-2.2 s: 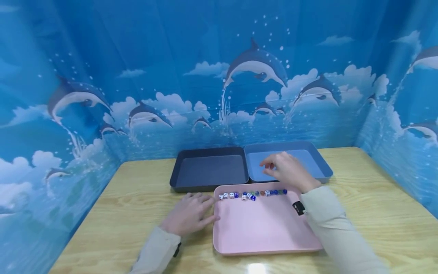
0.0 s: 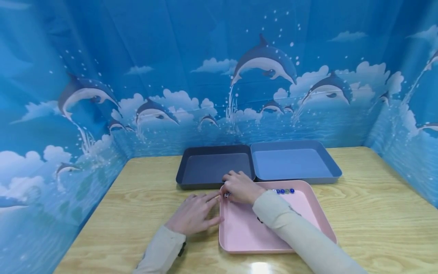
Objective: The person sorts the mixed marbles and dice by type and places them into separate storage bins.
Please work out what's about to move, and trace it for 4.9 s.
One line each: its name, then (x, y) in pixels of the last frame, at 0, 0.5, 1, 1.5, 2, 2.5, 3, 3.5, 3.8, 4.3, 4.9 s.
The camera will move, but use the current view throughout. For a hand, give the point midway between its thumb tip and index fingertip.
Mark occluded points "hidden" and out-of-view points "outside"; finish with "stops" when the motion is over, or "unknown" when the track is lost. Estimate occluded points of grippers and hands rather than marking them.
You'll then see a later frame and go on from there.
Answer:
white die: (227, 196) (226, 195) (226, 195) (227, 187) (228, 172) (234, 160) (237, 171) stops
right hand: (223, 197) (224, 197) (224, 197) (224, 189) (226, 174) (233, 163) (232, 161) (234, 162) (234, 163) (233, 170) (230, 181)

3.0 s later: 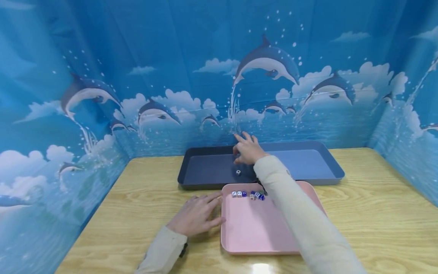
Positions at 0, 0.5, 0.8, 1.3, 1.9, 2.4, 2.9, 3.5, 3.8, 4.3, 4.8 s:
white die: (234, 194) (234, 194) (234, 194) (234, 194) (234, 194) (234, 194) (234, 195) (233, 191) (232, 184) (232, 172) (236, 165)
right hand: (234, 161) (236, 162) (236, 164) (235, 170) (232, 182) (232, 193) (234, 198) (231, 193) (230, 188) (230, 174) (237, 166)

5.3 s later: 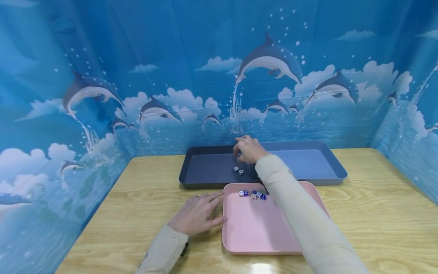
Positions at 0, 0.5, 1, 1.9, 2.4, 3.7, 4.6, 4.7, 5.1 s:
right hand: (235, 160) (238, 160) (240, 162) (236, 171) (239, 174) (240, 196) (239, 196) (239, 196) (237, 192)

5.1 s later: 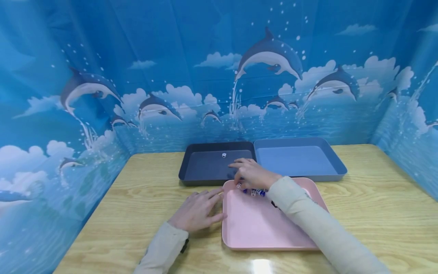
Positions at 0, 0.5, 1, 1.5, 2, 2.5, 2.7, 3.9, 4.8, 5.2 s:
white die: (239, 186) (238, 177) (237, 164) (236, 163) stops
right hand: (237, 189) (235, 179) (235, 166) (235, 158) (235, 157) (233, 153) (234, 153) (236, 165) (241, 176) (243, 183)

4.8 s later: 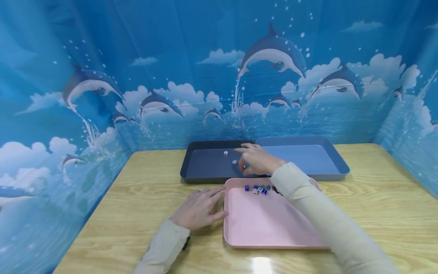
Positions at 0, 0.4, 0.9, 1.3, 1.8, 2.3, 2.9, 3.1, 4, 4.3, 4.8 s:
blue die: (247, 188) (247, 188) (247, 188) (246, 188) (243, 180) (243, 170) (247, 160) hidden hidden hidden hidden
right hand: (243, 175) (244, 181) (247, 191) (245, 192) (242, 185) (241, 173) (244, 161) (245, 158) stops

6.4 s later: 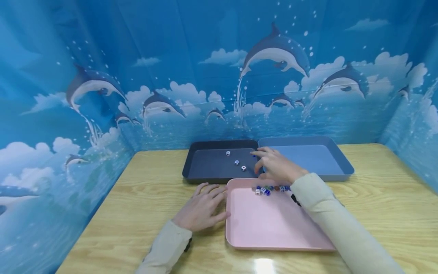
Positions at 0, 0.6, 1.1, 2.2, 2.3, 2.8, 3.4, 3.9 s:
white die: (258, 192) (258, 192) (257, 191) (256, 187) (255, 185) (252, 176) (250, 157) (257, 155)
right hand: (256, 178) (257, 188) (255, 193) (254, 190) (254, 189) (250, 181) (248, 159) (256, 156)

